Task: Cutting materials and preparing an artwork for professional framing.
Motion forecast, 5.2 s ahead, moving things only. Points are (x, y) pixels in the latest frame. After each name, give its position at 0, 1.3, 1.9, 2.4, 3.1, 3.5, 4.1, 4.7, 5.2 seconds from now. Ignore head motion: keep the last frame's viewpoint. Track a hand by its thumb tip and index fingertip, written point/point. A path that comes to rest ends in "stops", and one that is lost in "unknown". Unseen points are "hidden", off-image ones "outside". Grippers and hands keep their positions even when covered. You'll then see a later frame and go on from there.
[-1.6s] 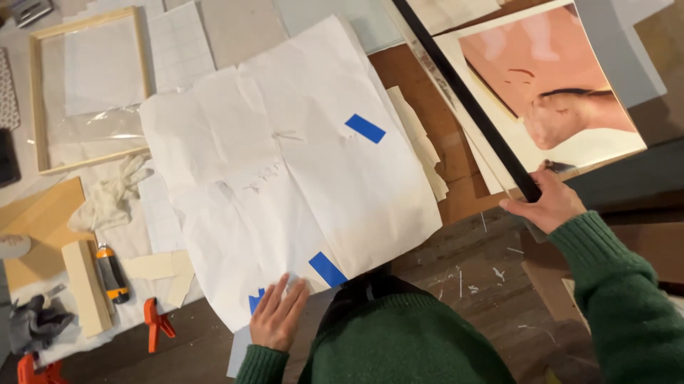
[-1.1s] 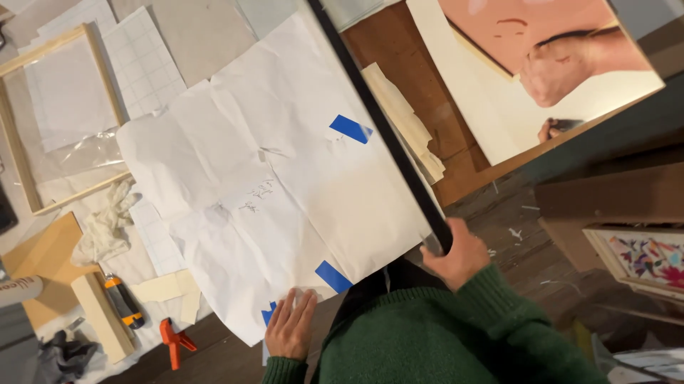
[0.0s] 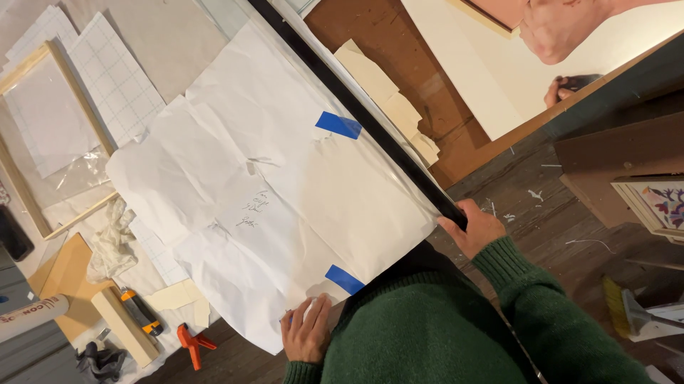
long black and clear straightedge: (351, 105) (360, 101) (360, 101) (360, 101) (347, 88) (350, 88) (361, 89) (362, 92) (351, 99)
yellow and black utility knife: (140, 310) (100, 317) (252, 233) (490, 233) (485, 251) (485, 253) (487, 248) (490, 251) (480, 280)
left hand: (316, 315)/(325, 299) (132, 332)/(100, 338) (255, 254)/(254, 242) (327, 87)/(313, 56) (158, 80)/(143, 70) (354, 85)/(332, 60) (364, 81)/(343, 48) (359, 81)/(339, 47) (125, 238)/(96, 249)

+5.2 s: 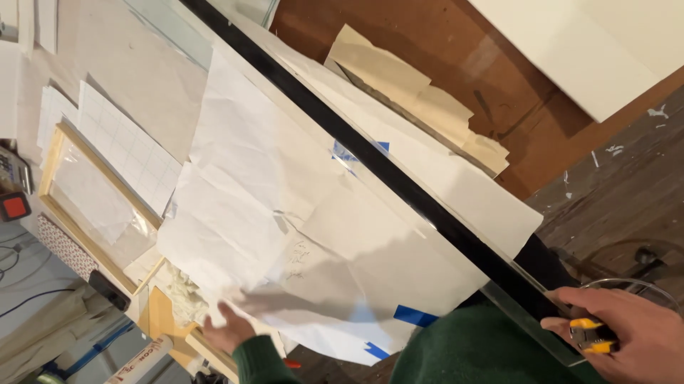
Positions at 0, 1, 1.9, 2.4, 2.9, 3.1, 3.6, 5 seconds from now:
long black and clear straightedge: (347, 137) (358, 141) (362, 143) (352, 140) (350, 135) (353, 130) (352, 113) (351, 108)
yellow and black utility knife: (591, 335) (604, 324) (602, 323) (589, 323) (593, 323) (597, 318) (565, 261) (572, 259)
large white paper with blue tape: (315, 213) (321, 206) (317, 205) (307, 207) (300, 206) stops
left hand: (221, 300)/(207, 312) (254, 310)/(258, 308) (251, 307)/(257, 306) (243, 310)/(246, 307) (317, 195)/(304, 177) (336, 148)/(327, 137) (342, 117)/(320, 93) (362, 119)/(331, 86)
right hand: (545, 323)/(547, 297) (560, 312)/(572, 282) (559, 313)/(569, 280) (554, 319)/(564, 284) (552, 317)/(562, 286) (554, 310)/(566, 281) (532, 259)/(548, 239) (544, 255)/(551, 236)

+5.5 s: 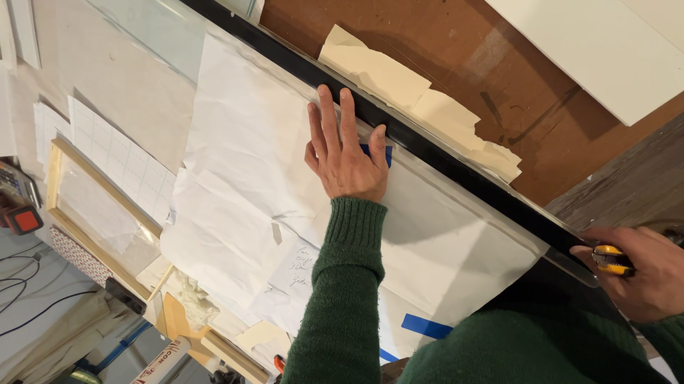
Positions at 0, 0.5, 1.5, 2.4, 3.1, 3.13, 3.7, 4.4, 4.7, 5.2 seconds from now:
long black and clear straightedge: (363, 110) (365, 109) (355, 89) stops
yellow and black utility knife: (612, 260) (614, 260) (602, 257) (605, 256) (621, 244) (621, 239) (568, 221) (579, 226) stops
right hand: (574, 254)/(585, 240) (577, 254)/(588, 239) (573, 250)/(586, 234) (575, 249)/(589, 234) (581, 242)/(585, 225) (580, 238)/(582, 220) (533, 233)/(550, 216) (543, 239)/(570, 218) stops

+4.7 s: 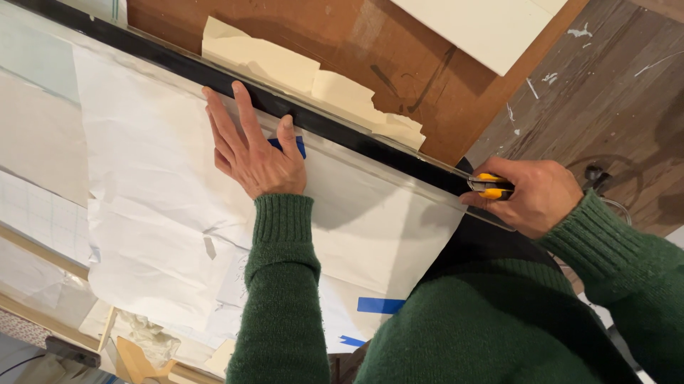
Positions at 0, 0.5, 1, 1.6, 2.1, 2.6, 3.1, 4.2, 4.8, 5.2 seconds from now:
yellow and black utility knife: (492, 187) (493, 186) (494, 184) (477, 160) (479, 161) (481, 161) (483, 160) stops
right hand: (463, 204)/(484, 182) (467, 203)/(483, 179) (467, 198)/(482, 175) (451, 180)/(447, 152) (452, 181)/(446, 151) (450, 180)/(451, 152) (453, 180)/(452, 151) stops

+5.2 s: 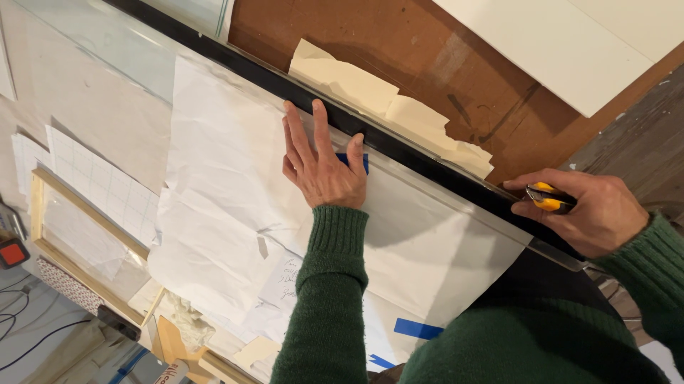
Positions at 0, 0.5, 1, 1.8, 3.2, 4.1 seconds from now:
long black and clear straightedge: (331, 113) (327, 113) (336, 111) (366, 122) (347, 121) (327, 104)
yellow and black utility knife: (550, 198) (545, 197) (542, 196) (540, 173) (499, 137) (334, 83)
left hand: (359, 132)/(317, 102) (359, 132)/(317, 102) (361, 131)/(322, 101) (423, 148)/(326, 95) (436, 165)/(326, 107) (442, 157)/(331, 103)
right hand: (513, 215)/(515, 186) (515, 212)/(512, 183) (513, 211)/(513, 184) (515, 190)/(524, 177) (506, 124)/(497, 138) (357, 95)/(322, 59)

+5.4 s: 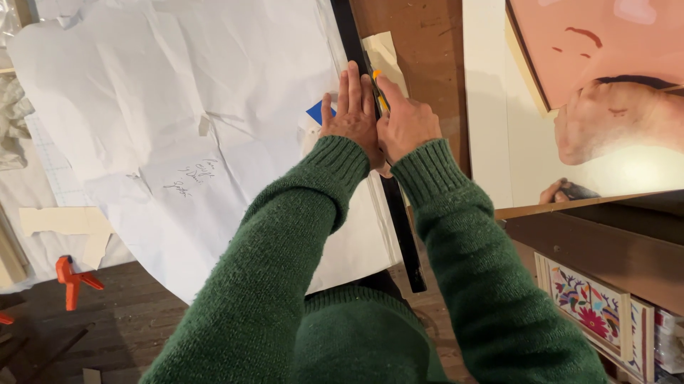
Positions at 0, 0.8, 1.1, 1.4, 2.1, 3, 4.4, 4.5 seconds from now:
yellow and black utility knife: (381, 94) (399, 157) (410, 190) (418, 216) (422, 240) (393, 85) (456, 189) (441, 167)
right hand: (386, 117)/(383, 75) (409, 178)/(402, 143) (416, 213)/(415, 174) (425, 241)/(423, 202) (430, 264)/(427, 226) (397, 111)/(399, 69) (444, 206)/(455, 195) (433, 182)/(443, 162)

